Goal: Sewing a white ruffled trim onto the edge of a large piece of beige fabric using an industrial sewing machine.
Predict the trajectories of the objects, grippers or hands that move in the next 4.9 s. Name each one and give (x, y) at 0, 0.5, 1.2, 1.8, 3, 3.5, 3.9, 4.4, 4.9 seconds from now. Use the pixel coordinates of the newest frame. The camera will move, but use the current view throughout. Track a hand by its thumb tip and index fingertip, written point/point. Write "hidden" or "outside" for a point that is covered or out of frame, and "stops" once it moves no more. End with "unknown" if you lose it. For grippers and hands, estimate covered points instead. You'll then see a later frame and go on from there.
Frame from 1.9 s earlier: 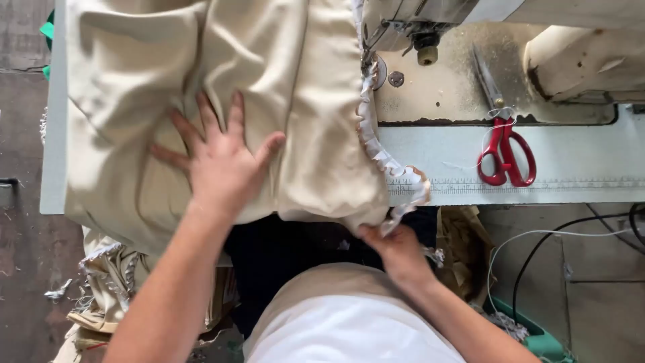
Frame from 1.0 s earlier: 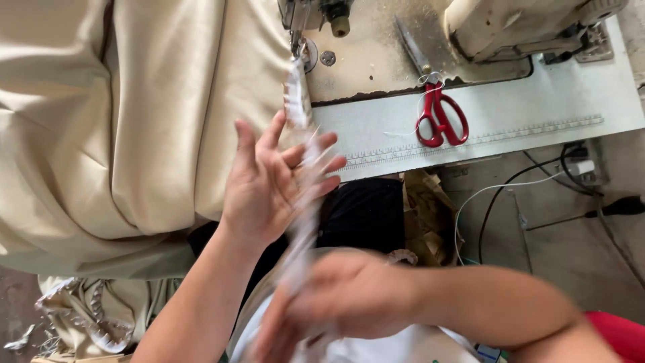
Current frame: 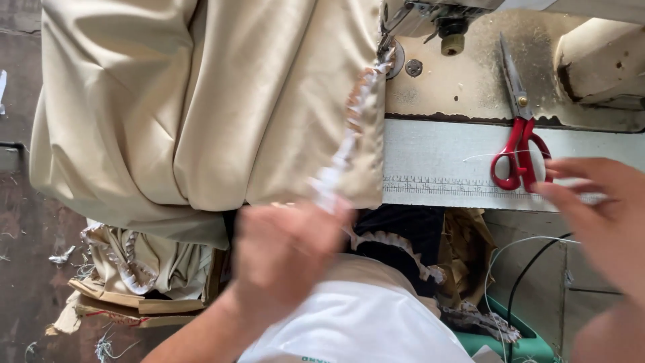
large beige satin fabric: (212, 111) (212, 111) (212, 111) (212, 111) (231, 110) (232, 112) (233, 111) (239, 106) (241, 100)
white ruffled trim strip: (331, 176) (386, 193) (386, 139) (394, 172) (379, 155) (389, 157) (379, 155) stops
left hand: (322, 230)/(330, 203) (407, 279)/(410, 275) (387, 147)/(357, 100) (418, 230)/(441, 195) (376, 177)/(362, 109) (378, 178)/(362, 110) (375, 178)/(363, 110) (376, 178)/(371, 107) (381, 169)/(381, 113)
right hand: (536, 183)/(547, 162) (389, 135)/(380, 136) (385, 147)/(393, 153) (399, 136)/(384, 126) (382, 143)/(382, 149) (389, 147)/(388, 144) (381, 150)/(377, 145) (380, 150)/(376, 144) (382, 150)/(380, 150)

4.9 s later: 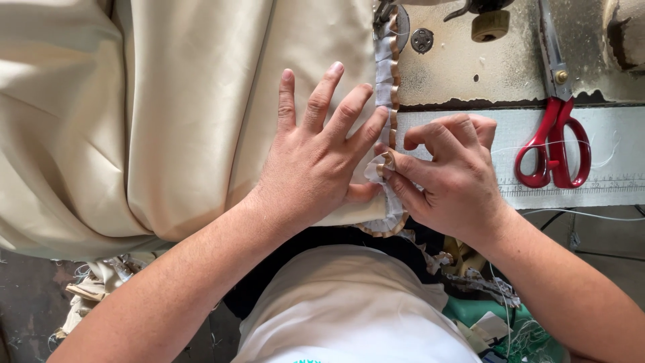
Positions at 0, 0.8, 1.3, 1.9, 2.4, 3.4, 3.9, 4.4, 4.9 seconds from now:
large beige satin fabric: (192, 121) (178, 112) (187, 96) (181, 85) (176, 134) (149, 155) (170, 136) (181, 133) (189, 121)
white ruffled trim strip: (381, 166) (379, 158) (378, 159) (384, 144) (434, 205) (458, 180) (385, 195) (386, 191) (385, 165)
left hand: (383, 178)/(380, 111) (374, 194)/(373, 125) (373, 196)/(374, 128) (379, 152)/(377, 78) (323, 177)/(260, 91) (373, 197)/(367, 165) (373, 185)/(358, 121) (391, 187)/(383, 122) (382, 189)/(376, 138)
right hand: (384, 161)/(381, 159) (383, 109)/(384, 91) (382, 111)/(382, 88) (397, 75)/(400, 48) (445, 213)/(440, 214) (440, 161)/(432, 147) (390, 187)/(378, 175) (388, 185)/(381, 178) (382, 153)/(393, 132)

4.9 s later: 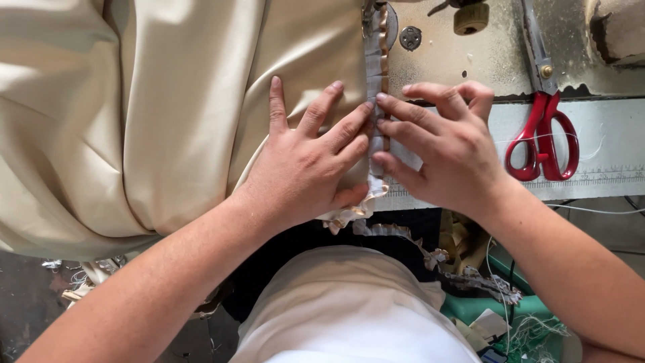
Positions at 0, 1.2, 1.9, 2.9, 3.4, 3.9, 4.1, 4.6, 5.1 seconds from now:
large beige satin fabric: (181, 121) (132, 117) hidden (139, 138) (139, 138) (123, 81) (137, 111) (141, 135) (143, 130)
white ruffled trim strip: (376, 161) (359, 130) (395, 173) (338, 250) (358, 235) (350, 168) (366, 170) (316, 224) (313, 212)
left hand: (374, 185)/(367, 135) (340, 141)/(330, 59) unknown
right hand: (372, 149)/(383, 128) (393, 138)/(410, 111) (398, 255)/(394, 239) outside (521, 349)/outside unknown

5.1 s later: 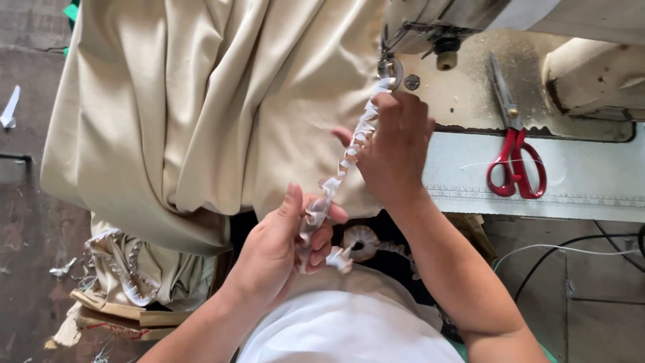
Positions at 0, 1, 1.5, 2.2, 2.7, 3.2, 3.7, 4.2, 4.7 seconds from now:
large beige satin fabric: (217, 116) (219, 111) (222, 104) (219, 107) (219, 107) (219, 107) (219, 107) (219, 116) (223, 121)
white ruffled trim strip: (328, 192) (372, 184) (377, 165) (376, 161) (374, 163) (381, 154) (410, 154) (377, 163) (397, 159)
left hand: (293, 186)/(342, 218) (379, 224)/(373, 228) (376, 121)/(366, 75) (385, 109)/(366, 78) (389, 117)/(368, 71) (383, 155)/(352, 107) (409, 163)/(396, 113) (363, 181)/(362, 126) (386, 183)/(363, 131)
right hand: (331, 132)/(378, 101) (387, 169)/(376, 155) (415, 126)/(409, 127) (395, 117)/(394, 111) (391, 117)/(405, 96) (416, 127)/(420, 108) (406, 141)/(411, 123) (380, 165)/(375, 148) (404, 156)/(396, 141)

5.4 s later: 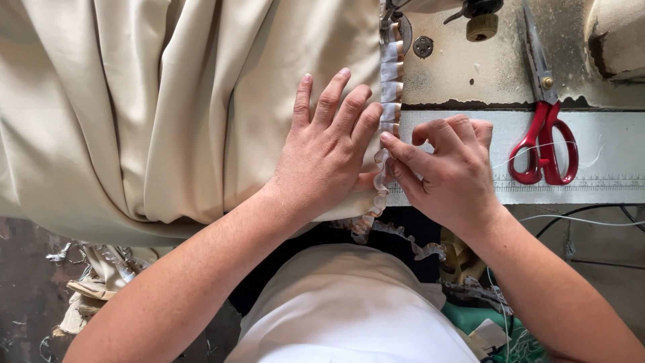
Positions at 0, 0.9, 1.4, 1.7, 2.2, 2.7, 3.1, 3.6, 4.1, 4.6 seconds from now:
large beige satin fabric: (192, 116) (203, 106) (194, 106) (193, 111) (191, 112) (200, 107) (203, 108) (206, 96) (217, 79) (189, 64)
white ruffled trim strip: (384, 156) (383, 153) (380, 153) (391, 153) (382, 153) (381, 151) (381, 152) (383, 143) (379, 136) (382, 142)
left hand: (384, 167)/(372, 108) (388, 185)/(382, 117) (383, 184)/(372, 93) (384, 185)/(372, 93) (381, 181)/(374, 95) (388, 181)/(381, 109) (388, 175)/(375, 124) (380, 179)/(381, 121) (384, 155)/(380, 95) (385, 148)/(388, 84)
right hand: (389, 153)/(381, 141) (397, 155)/(383, 141) (384, 160)/(378, 145) (396, 151)/(393, 136) (387, 151)/(377, 142) (382, 151)/(379, 146) (385, 153)/(379, 145) (387, 106)/(393, 82) (394, 78)/(393, 51) (415, 238)/(423, 216)

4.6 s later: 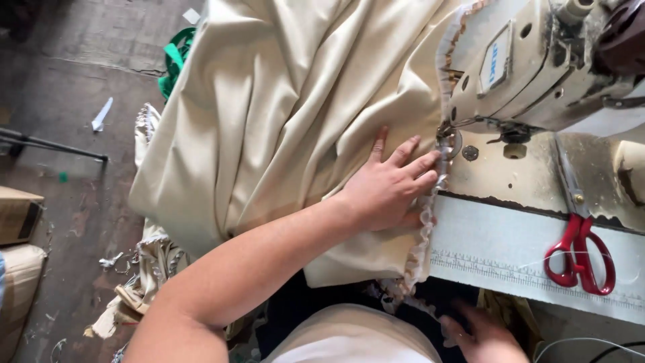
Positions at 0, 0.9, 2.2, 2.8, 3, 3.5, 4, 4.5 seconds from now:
large beige satin fabric: (302, 136) (289, 182) (289, 164) (293, 169) (293, 171) (304, 174) (303, 177) (307, 175)
white ruffled trim strip: (427, 217) (421, 245) (454, 237) (445, 236) (457, 239) (444, 238) (431, 239) (434, 238)
left hand: (429, 223)/(438, 174) (404, 280)/(425, 270) (432, 242)/(411, 201) (421, 267)/(430, 205) (430, 263)/(436, 213) (433, 254)/(417, 195) (412, 256)/(424, 193) (423, 252)/(430, 195)
right hand: (445, 320)/(455, 300) (444, 257)/(461, 230) (455, 232)/(448, 223) (447, 232)/(441, 226) (461, 235)/(451, 222) (447, 233)/(441, 223) (437, 236)/(427, 226) (440, 233)/(429, 227)

